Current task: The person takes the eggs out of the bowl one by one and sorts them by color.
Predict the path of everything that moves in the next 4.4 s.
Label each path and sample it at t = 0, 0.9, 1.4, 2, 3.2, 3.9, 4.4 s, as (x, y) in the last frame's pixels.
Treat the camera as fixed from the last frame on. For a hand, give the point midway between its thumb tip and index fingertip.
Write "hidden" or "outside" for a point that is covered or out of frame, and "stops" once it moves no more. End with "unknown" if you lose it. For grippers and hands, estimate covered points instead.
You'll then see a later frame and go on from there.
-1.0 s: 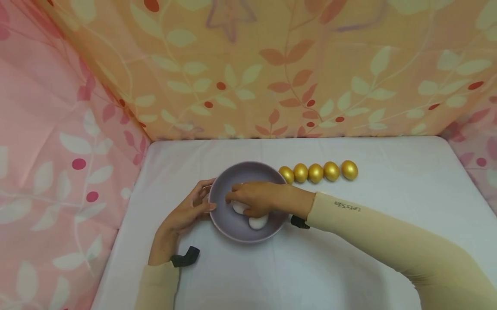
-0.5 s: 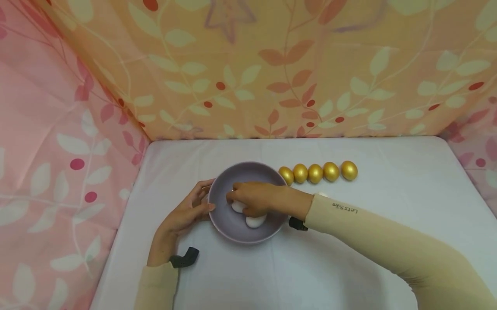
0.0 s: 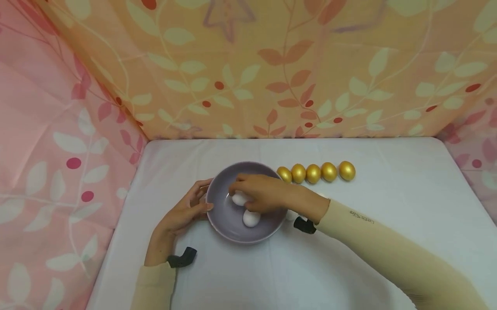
white egg: (240, 198) (262, 189) (284, 186) (310, 188) (338, 195) (336, 199) (336, 199)
right hand: (238, 202) (260, 193) (282, 190) (308, 192) (336, 195) stops

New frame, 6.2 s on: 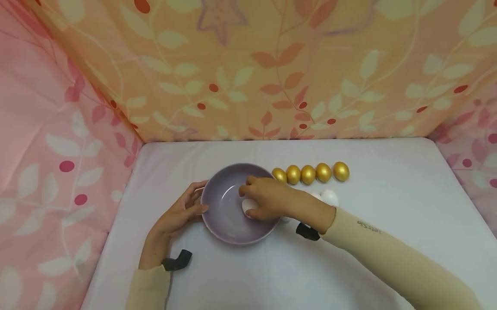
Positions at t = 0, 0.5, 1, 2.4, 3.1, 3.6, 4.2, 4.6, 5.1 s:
white egg: (250, 206) (246, 208) (243, 209) (264, 189) (301, 185) (317, 180) (334, 179) (343, 185) (347, 191)
right hand: (243, 206) (241, 211) (239, 214) (261, 196) (299, 189) (315, 185) (331, 183) (340, 186) (345, 192)

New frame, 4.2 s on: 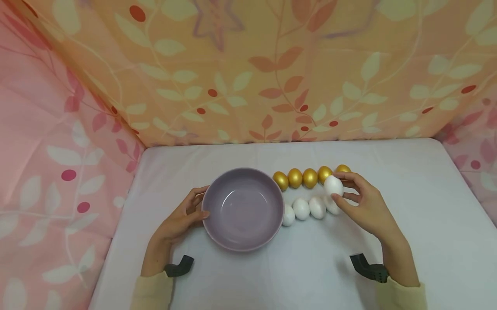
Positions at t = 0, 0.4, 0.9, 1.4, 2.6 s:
white egg: (334, 187) (343, 192) (349, 198) (350, 200) (348, 203)
right hand: (333, 188) (342, 191) (347, 196) stops

